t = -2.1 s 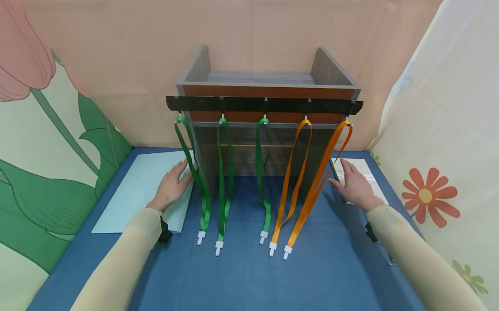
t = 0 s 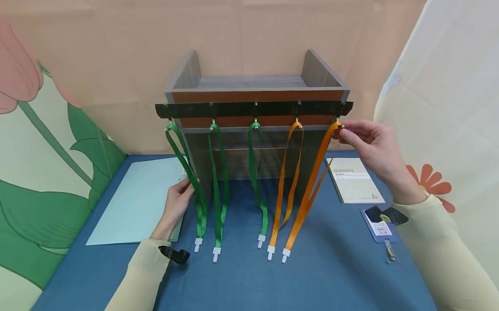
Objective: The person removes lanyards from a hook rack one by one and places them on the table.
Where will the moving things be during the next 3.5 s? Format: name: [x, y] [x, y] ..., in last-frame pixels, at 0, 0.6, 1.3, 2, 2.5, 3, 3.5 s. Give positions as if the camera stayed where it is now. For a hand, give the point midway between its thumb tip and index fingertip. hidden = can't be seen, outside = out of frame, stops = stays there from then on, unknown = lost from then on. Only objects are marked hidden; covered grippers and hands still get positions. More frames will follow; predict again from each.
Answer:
orange lanyard with white clip: [313, 186] [315, 185] [326, 182] [339, 168] [356, 151] [370, 128] [373, 119]
right hand: [336, 130] [340, 130] [354, 120] [372, 102] [388, 84] [401, 60] [402, 52]

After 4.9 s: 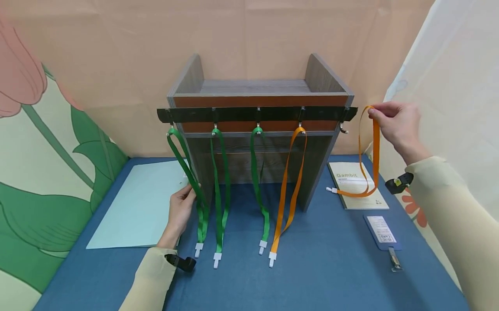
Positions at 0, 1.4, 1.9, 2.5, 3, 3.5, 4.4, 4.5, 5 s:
orange lanyard with white clip: [375, 162] [361, 170] [354, 177] [351, 181] [347, 182] [346, 181] [346, 182] [346, 182] [338, 188]
right hand: [366, 108] [352, 135] [355, 148] [355, 166] [354, 181] [353, 191] [349, 192] [348, 194] [349, 188]

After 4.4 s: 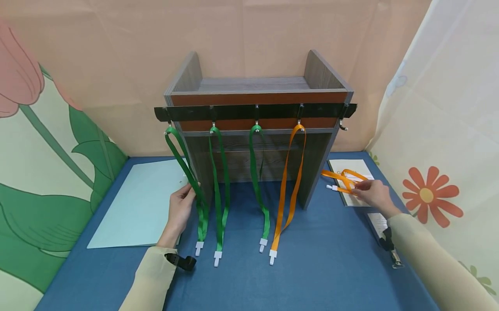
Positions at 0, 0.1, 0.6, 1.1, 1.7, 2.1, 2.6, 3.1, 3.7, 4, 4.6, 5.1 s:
orange lanyard with white clip: [289, 191] [289, 191] [289, 191] [289, 191] [289, 191] [289, 191] [289, 191] [293, 190] [314, 174] [334, 167] [369, 148] [382, 144]
right hand: [350, 189] [348, 191] [349, 185] [341, 175] [323, 164] [307, 147] [300, 136] [308, 132] [340, 109] [359, 101] [402, 84] [424, 77]

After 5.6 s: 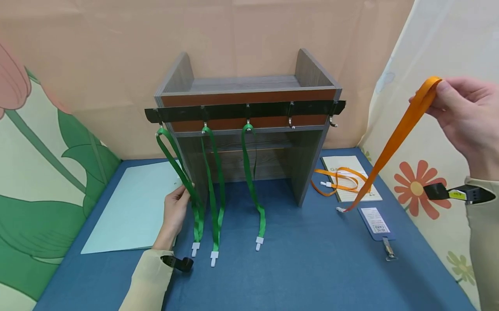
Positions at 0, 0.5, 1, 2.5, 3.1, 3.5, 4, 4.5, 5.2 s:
orange lanyard with white clip: [392, 147] [379, 179] [367, 200] [348, 224] [349, 224] [347, 229] stops
right hand: [426, 84] [399, 122] [369, 152] [348, 216] [346, 216] [349, 196] [329, 191] [306, 175] [266, 147]

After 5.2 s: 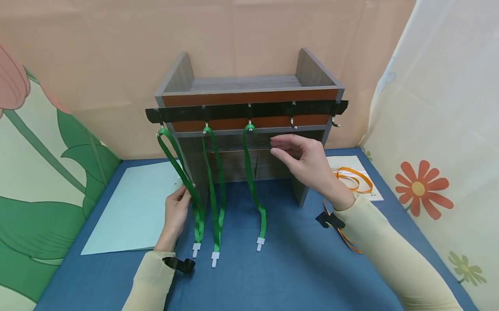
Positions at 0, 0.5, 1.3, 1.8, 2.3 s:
green lanyard with white clip: [252, 184] [252, 184] [265, 178] [284, 172] [307, 154]
right hand: [268, 147] [254, 134] [271, 122] [298, 104] [329, 84]

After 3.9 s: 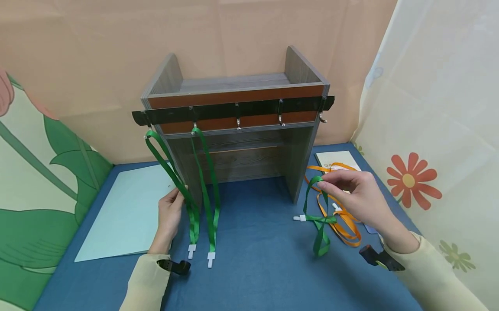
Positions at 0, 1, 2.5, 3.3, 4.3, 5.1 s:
green lanyard with white clip: [318, 217] [309, 234] [301, 243] stops
green lanyard with white clip: [211, 194] [211, 194] [211, 194] [211, 194] [211, 195] [236, 178]
right hand: [316, 186] [314, 216] [238, 176] [200, 147] [195, 140] [216, 114]

